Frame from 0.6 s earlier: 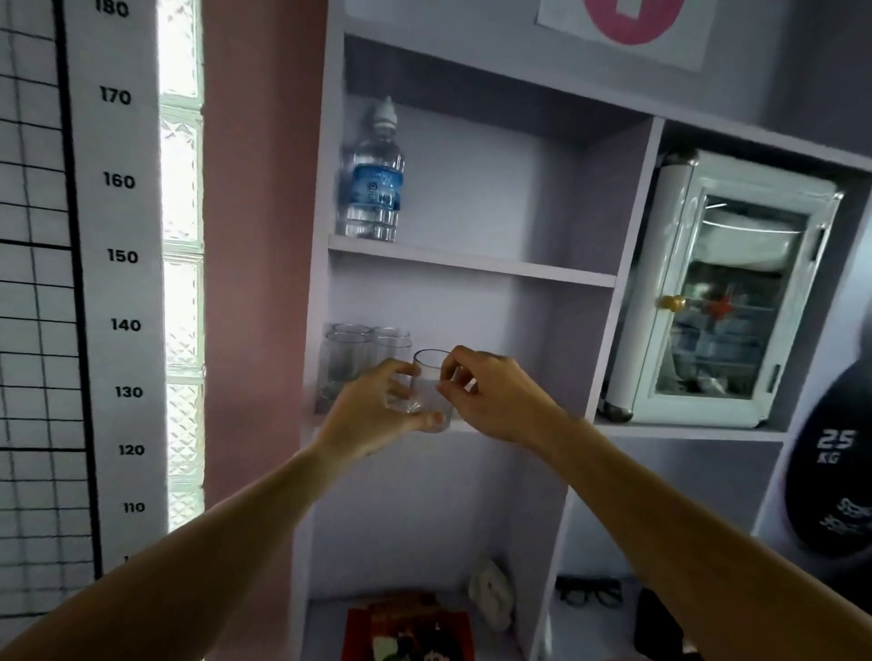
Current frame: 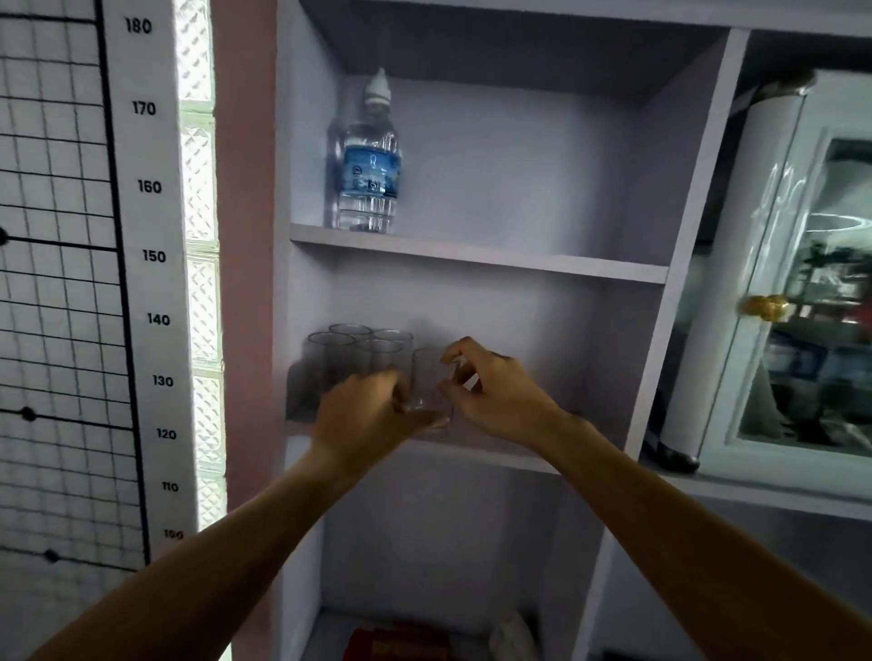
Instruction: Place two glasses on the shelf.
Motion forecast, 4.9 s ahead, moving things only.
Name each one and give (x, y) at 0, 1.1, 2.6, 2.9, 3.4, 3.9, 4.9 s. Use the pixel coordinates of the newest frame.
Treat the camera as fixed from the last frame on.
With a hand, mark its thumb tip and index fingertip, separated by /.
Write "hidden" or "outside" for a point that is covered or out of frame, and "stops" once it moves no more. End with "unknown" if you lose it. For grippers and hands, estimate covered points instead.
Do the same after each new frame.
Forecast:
clear drinking glass: (433, 384) (432, 369) (431, 362) stops
clear drinking glass: (386, 369) (386, 369) (421, 379) (473, 387) (477, 380) (472, 373) (469, 370)
clear drinking glass: (328, 371) (328, 371) (328, 371) (328, 371) (328, 371) (328, 371) (347, 367)
left hand: (450, 406)/(413, 410) (435, 413)/(426, 389) (440, 391)/(403, 390) (485, 398)/(448, 399) (481, 389)/(452, 393) (465, 383)/(445, 388) (353, 388)/(337, 374)
right hand: (442, 385)/(443, 361) (450, 372)/(435, 342) (444, 364)/(446, 362) (492, 372)/(494, 372) (497, 367)/(494, 354) (496, 363)/(492, 351) (364, 354)/(362, 353)

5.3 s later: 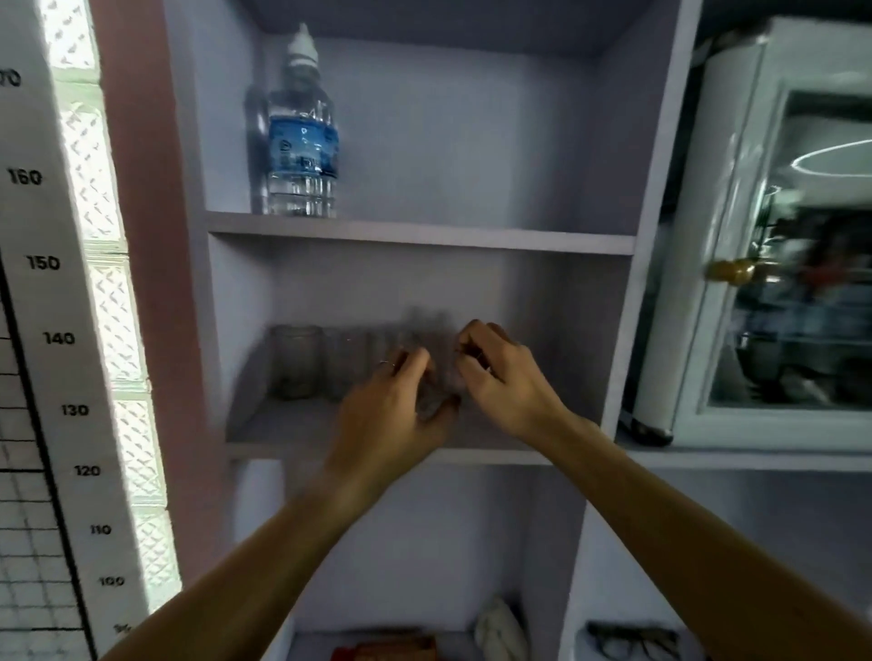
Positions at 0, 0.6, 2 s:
clear drinking glass: (437, 376) (495, 375) (492, 366)
left hand: (461, 398)/(430, 388) (496, 393)/(486, 388) (401, 397)/(378, 333)
right hand: (462, 357)/(464, 361) (507, 361)/(507, 351) (427, 386)/(435, 329)

